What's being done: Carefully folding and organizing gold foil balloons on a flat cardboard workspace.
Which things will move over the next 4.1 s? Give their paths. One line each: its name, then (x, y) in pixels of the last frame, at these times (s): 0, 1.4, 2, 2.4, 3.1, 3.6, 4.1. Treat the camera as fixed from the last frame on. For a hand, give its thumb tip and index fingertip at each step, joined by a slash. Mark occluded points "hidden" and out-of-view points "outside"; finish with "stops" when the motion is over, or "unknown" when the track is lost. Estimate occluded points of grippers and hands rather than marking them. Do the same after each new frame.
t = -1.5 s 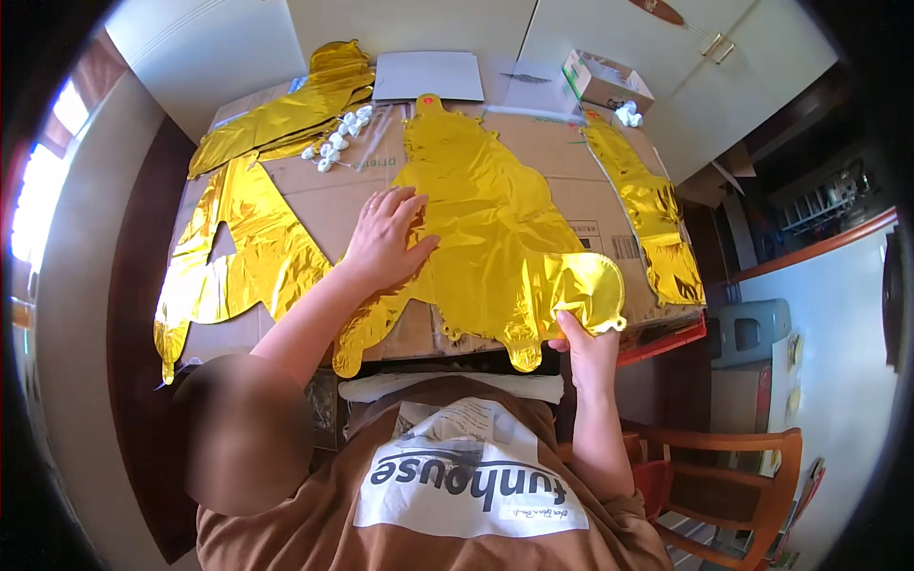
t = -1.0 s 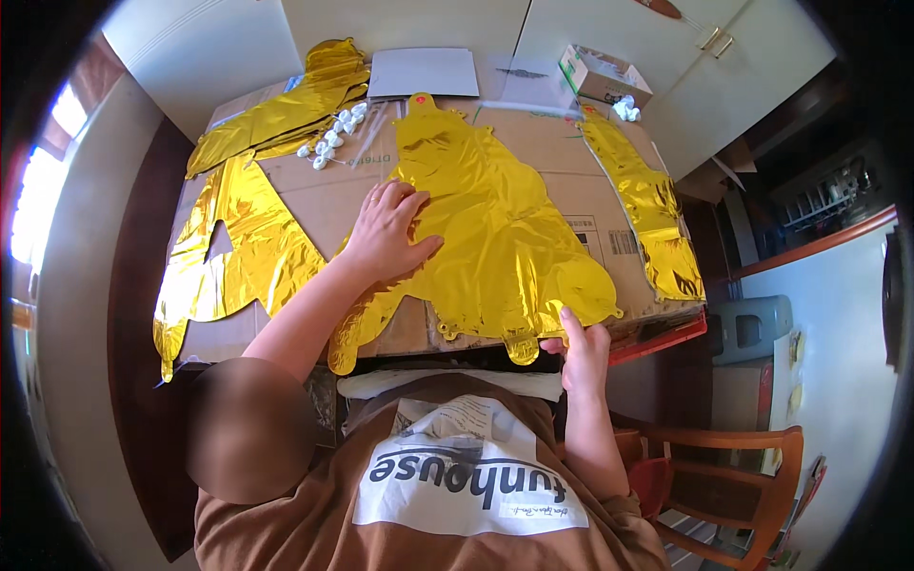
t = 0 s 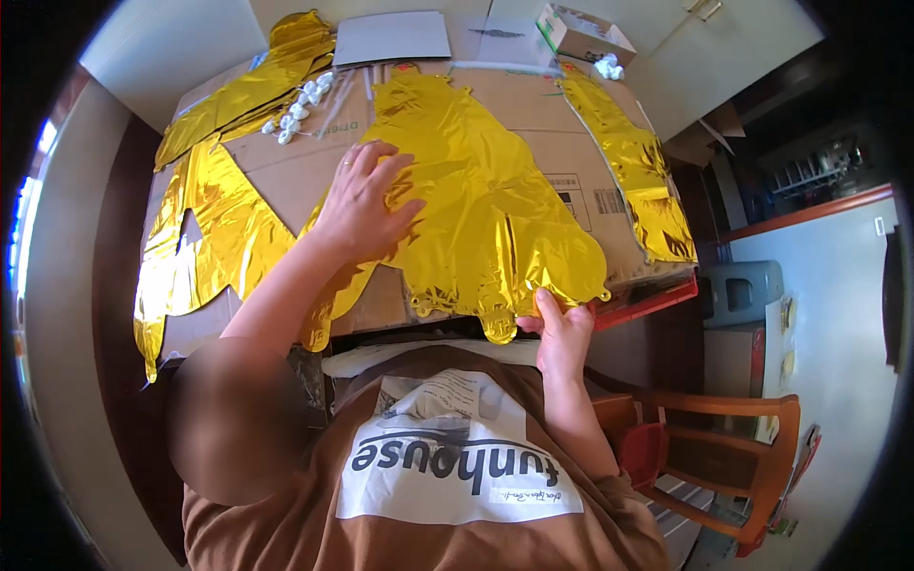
left hand: (417, 204)/(410, 160) (436, 257)/(464, 228) (436, 259)/(461, 227) (440, 245)/(462, 218) (478, 253)/(495, 238) stops
right hand: (542, 288)/(542, 279) (512, 301)/(508, 276) (498, 287)/(498, 254) (496, 289)/(496, 253) (512, 319)/(502, 282) (513, 324)/(506, 305) (545, 232)/(543, 199)

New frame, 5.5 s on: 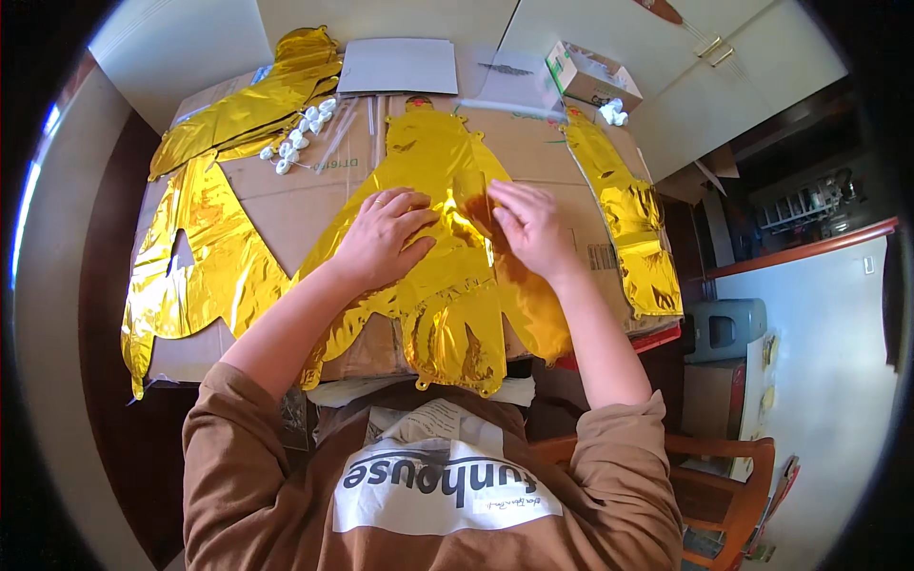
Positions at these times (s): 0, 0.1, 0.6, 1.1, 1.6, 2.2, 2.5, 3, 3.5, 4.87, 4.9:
gold foil letter balloon: (440, 246) (440, 244) (444, 248) (440, 248) (441, 242) (420, 249) (415, 251) (424, 243) (424, 240) (420, 246) (421, 246)
left hand: (427, 242)/(432, 214) (427, 242)/(432, 213) (436, 202)/(445, 186) (464, 201)/(475, 191) (418, 193)/(427, 175) (356, 269)/(355, 237) (355, 261)/(352, 232) (459, 304)/(466, 246) (456, 307)/(457, 251) (407, 289)/(445, 228) (407, 289)/(446, 228)
right hand: (495, 213)/(489, 191) (487, 225)/(479, 203) (479, 235)/(471, 208) (477, 243)/(474, 223) (489, 250)/(484, 233) (479, 245)/(473, 228) (479, 244)/(474, 227) (477, 243)/(470, 225) (547, 286)/(566, 278) (470, 281)/(470, 250) (469, 282)/(469, 250)

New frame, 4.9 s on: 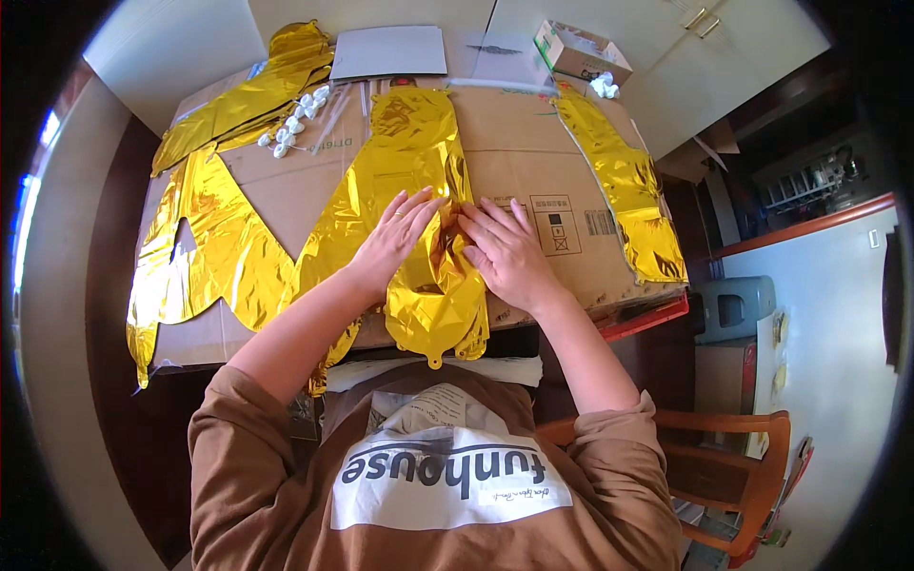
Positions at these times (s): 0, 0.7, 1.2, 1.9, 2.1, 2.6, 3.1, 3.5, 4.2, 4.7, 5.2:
gold foil letter balloon: (417, 217) (415, 226) (417, 233) (416, 229) (418, 226) (412, 226) (400, 232) (401, 233) (406, 229) (415, 224) (420, 227)
left hand: (406, 262)/(441, 196) (455, 194)/(461, 171) (456, 196)/(462, 173) (469, 212)/(460, 168) (467, 189)/(459, 159) (457, 170)/(460, 148) (322, 381)/(338, 389) (305, 365)/(310, 365) (404, 366)/(398, 336) (384, 264)/(371, 219) (385, 240)/(386, 191)
right hand: (467, 250)/(466, 219) (465, 253)/(464, 217) (481, 287)/(471, 257) (480, 335)/(474, 291) (480, 337)/(474, 291) (481, 335)/(475, 289) (465, 217)/(462, 187) (451, 224)/(448, 191) stops

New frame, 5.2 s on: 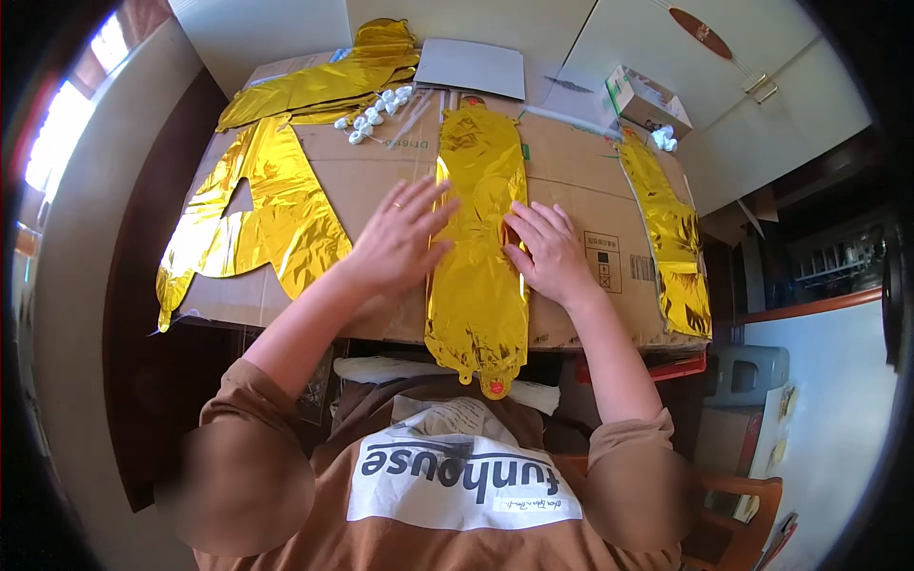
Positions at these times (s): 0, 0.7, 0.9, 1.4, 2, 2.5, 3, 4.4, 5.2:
gold foil letter balloon: (478, 240) (479, 243) (481, 238) (482, 243) (481, 238) (481, 231) (483, 223) (452, 155) (452, 155)
printed FALL packaging card with white back: (471, 67) (471, 67) (471, 67) (471, 67) (471, 67) (471, 67) (472, 67) (432, 279) (490, 240)
left hand: (444, 245)/(454, 199) (447, 240)/(453, 196) (446, 240)/(451, 196) (440, 227)/(449, 184) (444, 177)/(448, 146) (448, 222)/(452, 202) (454, 238)/(456, 213) (359, 302)/(376, 277) (453, 261)/(458, 238)
right hand: (509, 249)/(511, 217) (507, 246)/(510, 212) (451, 290)/(451, 257) (434, 310)/(435, 275) (434, 313)/(436, 276) (437, 284)/(437, 253) (492, 89)/(497, 70) (509, 342)/(501, 297) (553, 258)/(566, 260)

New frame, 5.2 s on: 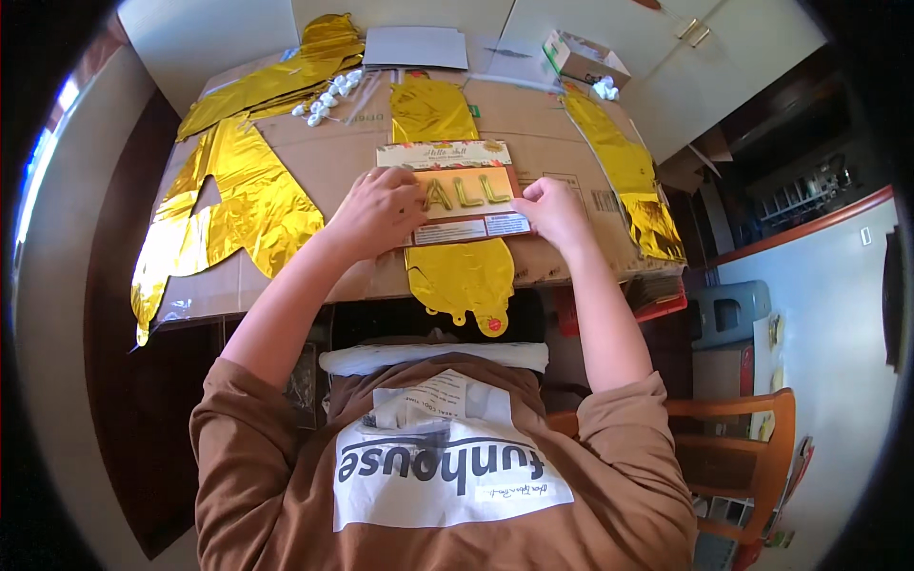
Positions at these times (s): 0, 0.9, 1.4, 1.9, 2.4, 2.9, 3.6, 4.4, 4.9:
gold foil letter balloon: (447, 211) (473, 241) (479, 244) (490, 241) (549, 148) (488, 206) (491, 227) (492, 212) (492, 213)
printed FALL packaging card with white back: (453, 193) (482, 242) (486, 241) (500, 238) (505, 183) (488, 223) (493, 220) (495, 229) (497, 234)
left hand: (421, 215)/(422, 193) (437, 251)/(447, 221) (446, 255)/(453, 224) (458, 256)/(460, 222) (435, 219)/(434, 188) (447, 243)/(442, 209) (460, 277)/(460, 251) (458, 296)/(463, 272) (449, 294)/(460, 279)
right hand: (515, 202)/(528, 203) (519, 339)/(510, 329) (525, 298)/(511, 294) (550, 266)/(544, 265) (562, 227)/(565, 218) (470, 288)/(495, 285) (531, 268)/(534, 236) (541, 287)/(536, 251) (545, 285)/(537, 260)

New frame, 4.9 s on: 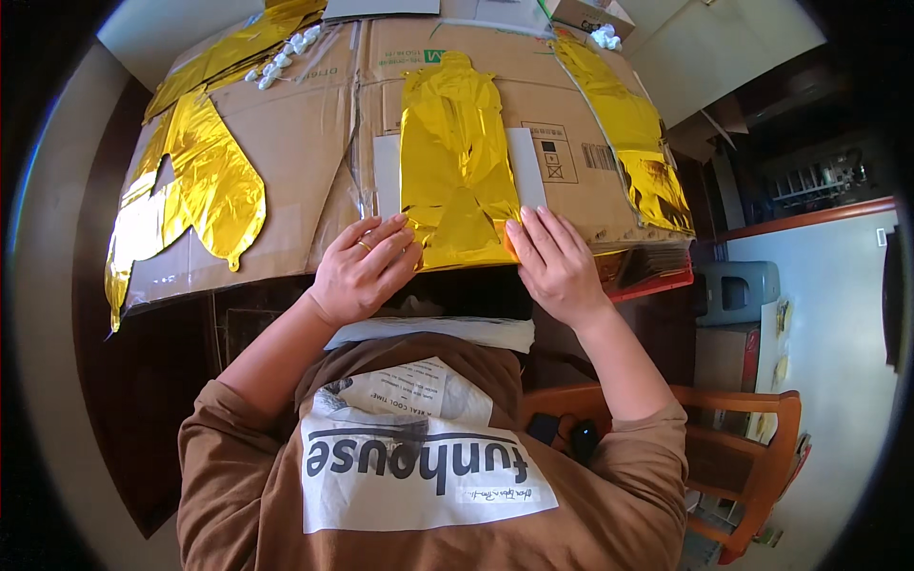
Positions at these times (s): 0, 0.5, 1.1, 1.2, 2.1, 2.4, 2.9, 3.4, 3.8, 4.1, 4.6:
gold foil letter balloon: (457, 168) (476, 142) (464, 136) (467, 134) (463, 129) (468, 134) (473, 137) (476, 152) (469, 165) (467, 167) (445, 195)
printed FALL packaging card with white back: (460, 194) (481, 165) (465, 158) (465, 154) (463, 157) (471, 167) (471, 163) (471, 180) (466, 199) (463, 199) (446, 233)
left hand: (406, 264)/(416, 247) (392, 185)/(400, 173) (416, 236)/(422, 208) (415, 240)/(421, 206) (493, 239)/(498, 167) (491, 242)/(497, 175) (414, 227)/(424, 159) (466, 253)/(485, 191) (457, 283)/(480, 214) (450, 278)/(477, 217) (394, 268)/(420, 281)
right hand: (523, 255)/(513, 225) (580, 186)/(574, 157) (537, 223)/(531, 186) (526, 236)/(535, 180) (531, 169)/(531, 135) unknown

